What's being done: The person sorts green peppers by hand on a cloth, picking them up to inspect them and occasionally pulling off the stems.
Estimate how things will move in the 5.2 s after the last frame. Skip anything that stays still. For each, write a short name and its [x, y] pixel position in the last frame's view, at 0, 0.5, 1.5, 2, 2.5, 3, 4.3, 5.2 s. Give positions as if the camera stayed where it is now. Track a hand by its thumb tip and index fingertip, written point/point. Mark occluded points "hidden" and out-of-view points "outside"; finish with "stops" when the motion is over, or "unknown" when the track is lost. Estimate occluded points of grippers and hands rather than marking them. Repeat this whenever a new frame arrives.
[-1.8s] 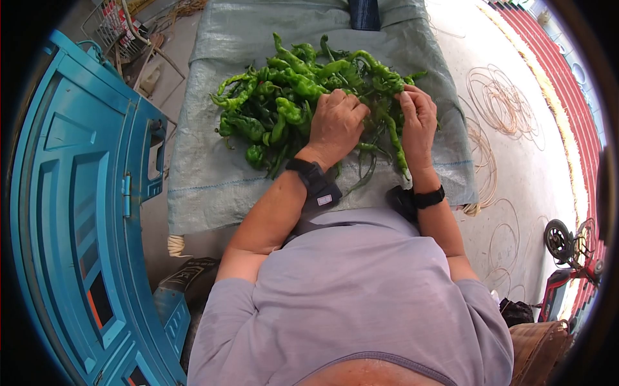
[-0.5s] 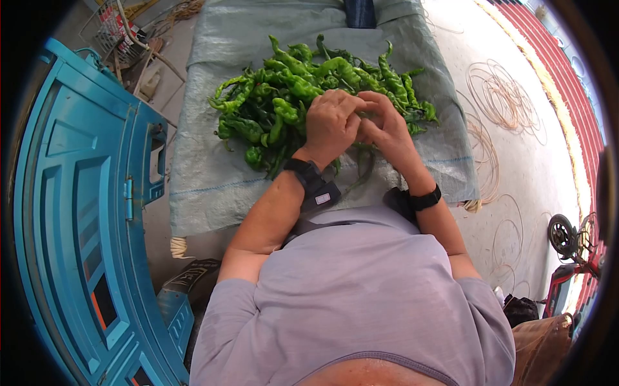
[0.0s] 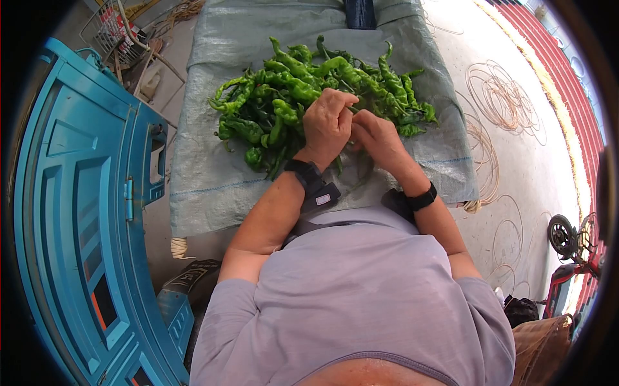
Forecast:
small dark green pepper: hidden hidden hidden [361, 113] [394, 90] [405, 96] hidden hidden
curved green pepper: hidden hidden hidden hidden hidden hidden [367, 108] [408, 86]
left hand: [343, 107]/[353, 99] [348, 99]/[350, 88] [353, 126]/[362, 120] [349, 110]/[360, 105] [357, 115]/[366, 105] [360, 132]/[366, 119] [369, 118]/[367, 93] [361, 131]/[367, 120]
right hand: [351, 129]/[350, 125] [385, 99]/[378, 103] [414, 101]/[415, 94] [365, 122]/[363, 111] [393, 96]/[390, 88] [401, 97]/[402, 84] [369, 121]/[370, 98] [412, 94]/[415, 81]

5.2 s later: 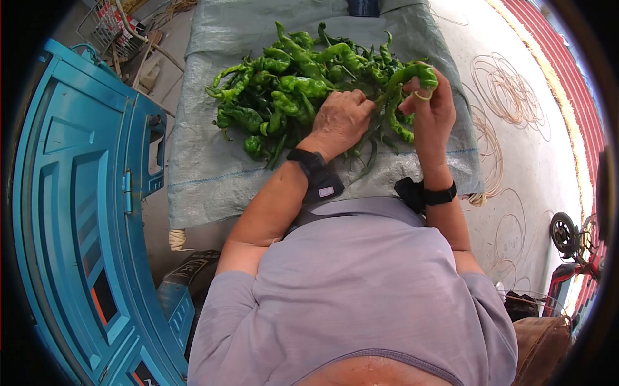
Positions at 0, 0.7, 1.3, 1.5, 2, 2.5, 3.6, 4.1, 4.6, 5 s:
curved green pepper: [414, 72] [416, 73] [393, 62] [393, 62] [393, 62] [393, 62] [393, 62] [393, 62] hidden hidden
green pepper with curled stem: hidden hidden [380, 126] [380, 125] [387, 114] [373, 122] [382, 121] hidden hidden hidden
left hand: [364, 119]/[371, 107] [370, 133]/[367, 116] [359, 133]/[361, 122] [359, 133]/[362, 122] [371, 126]/[374, 115] [366, 112]/[374, 104] [367, 123]/[376, 108] [358, 120]/[370, 107] [360, 120]/[374, 104] [364, 122]/[377, 104]
right hand: [418, 81]/[421, 68] [418, 82]/[422, 67] [394, 97]/[389, 86] [393, 98]/[387, 88] [394, 92]/[389, 85] [377, 106]/[374, 89] [384, 95]/[388, 78] [375, 106]/[371, 94] [398, 96]/[393, 84] [402, 94]/[396, 88]

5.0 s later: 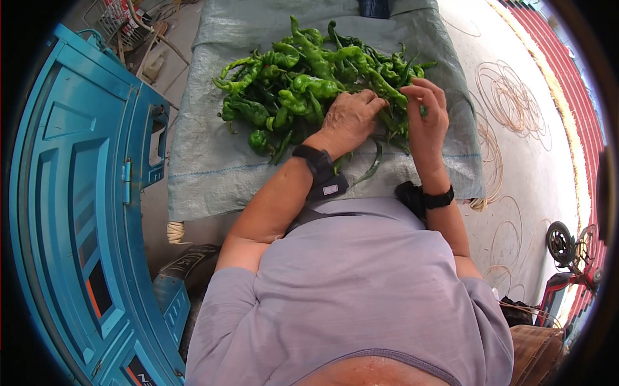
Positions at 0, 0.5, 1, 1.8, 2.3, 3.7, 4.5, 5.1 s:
left hand: [371, 121]/[385, 104] [357, 95]/[369, 85] [357, 94]/[367, 85] [361, 97]/[369, 92] [362, 98]/[370, 94] [364, 100]/[372, 98] stops
right hand: [411, 96]/[405, 89] [374, 110]/[371, 87] [357, 131]/[361, 91] [354, 132]/[364, 99] [355, 129]/[365, 101] [355, 130]/[364, 108] stops

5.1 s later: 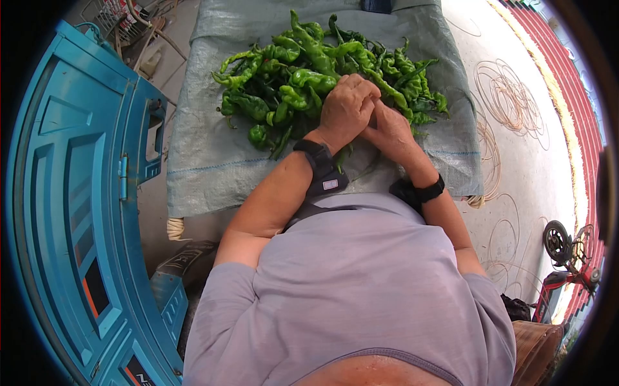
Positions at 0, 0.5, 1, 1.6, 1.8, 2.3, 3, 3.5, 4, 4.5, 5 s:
large long green pepper: hidden hidden hidden [367, 89] [388, 76] [383, 65] stops
left hand: [366, 96]/[374, 94] [367, 96]/[375, 94] [357, 91]/[370, 81] [349, 81]/[358, 63] [350, 83]/[359, 65] [350, 93]/[351, 86] [395, 113]/[398, 87] [337, 65]/[336, 50] [335, 92]/[338, 69] [339, 89]/[345, 72] [347, 42]/[345, 39]
right hand: [356, 126]/[364, 106] [356, 127]/[365, 108] [353, 129]/[359, 106] [385, 95]/[384, 83] [435, 79]/[422, 77] [438, 84]/[427, 82] [389, 92]/[372, 94] [384, 105]/[376, 99] [384, 107]/[377, 101] [382, 111]/[375, 105] [386, 108]/[384, 92]

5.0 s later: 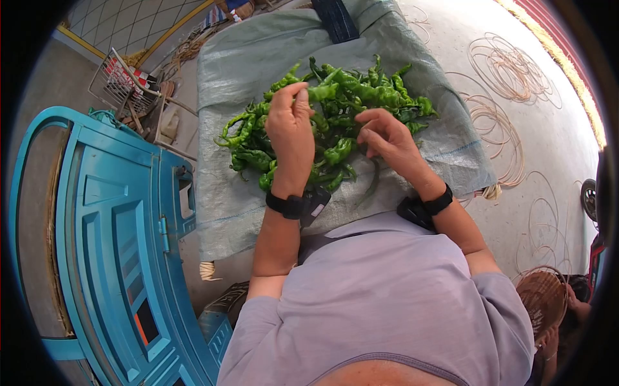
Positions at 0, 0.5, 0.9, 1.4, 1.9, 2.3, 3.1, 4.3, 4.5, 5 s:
slender green pepper: [324, 92] [333, 92] [336, 97] [324, 128] [352, 132] hidden hidden hidden hidden hidden
plump twisted green pepper: hidden hidden hidden [332, 110] [362, 99] [390, 78] [369, 93] hidden hidden hidden
bumpy green pepper: hidden hidden hidden hidden hidden hidden [320, 85] [349, 84] stops
left hand: [305, 90]/[305, 86] [303, 95]/[303, 86] [311, 110]/[317, 83] [302, 119]/[315, 102] [336, 109]/[344, 88] [322, 92]/[324, 66] [319, 96]/[317, 77] [327, 115]/[320, 105] [330, 117]/[324, 104] [323, 131]/[327, 111]
right hand: [362, 133]/[357, 120] [377, 131]/[364, 107] [390, 124]/[373, 103] [389, 118]/[384, 105] [370, 129]/[376, 99] [389, 111]/[385, 111] [381, 118]/[379, 113] [379, 125]/[378, 118] [379, 126]/[378, 119] [374, 133]/[373, 126]

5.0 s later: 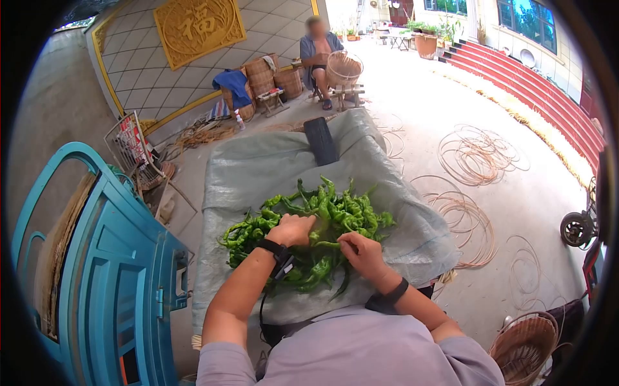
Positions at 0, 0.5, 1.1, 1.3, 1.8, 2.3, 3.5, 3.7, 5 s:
short green pepper: hidden [314, 236] [304, 189] [327, 192] hidden hidden hidden hidden hidden
narrow crooked green pepper: hidden hidden hidden hidden hidden hidden [304, 179] [326, 185] hidden
left hand: [305, 242]/[309, 226] [305, 248]/[308, 227] [311, 195]/[302, 181] [322, 185]/[317, 171] [295, 210]/[298, 199] [301, 185]/[296, 170] [305, 183]/[298, 170] [292, 225]/[293, 198] [297, 185]/[296, 185]

